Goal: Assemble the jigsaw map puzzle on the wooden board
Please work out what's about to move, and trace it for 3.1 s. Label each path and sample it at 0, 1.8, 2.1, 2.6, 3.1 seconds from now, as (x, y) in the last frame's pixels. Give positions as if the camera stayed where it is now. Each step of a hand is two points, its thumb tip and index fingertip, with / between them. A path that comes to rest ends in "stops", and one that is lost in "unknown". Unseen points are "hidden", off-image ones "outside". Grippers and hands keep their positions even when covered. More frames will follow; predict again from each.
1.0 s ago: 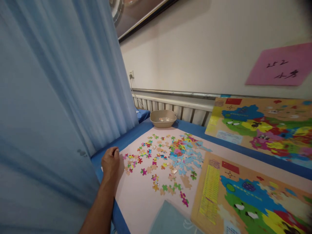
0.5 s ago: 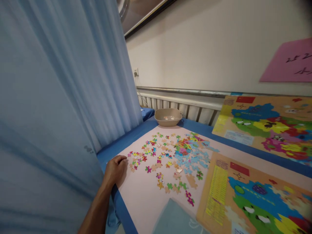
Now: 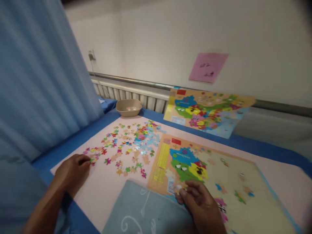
tan jigsaw piece with white patch: (181, 189) (197, 188) stops
left hand: (90, 161)/(94, 161) (190, 185)/(174, 180) (191, 185)/(175, 181) stops
right hand: (183, 188)/(189, 187) (197, 185)/(200, 183) stops

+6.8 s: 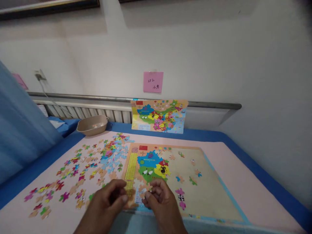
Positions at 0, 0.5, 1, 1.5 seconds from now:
left hand: (128, 195)/(127, 188) (149, 182)/(146, 184) (147, 183)/(146, 184) (145, 182)/(144, 182)
right hand: (142, 189)/(149, 186) (146, 186)/(151, 186) (144, 186)/(150, 185) (147, 183)/(152, 182)

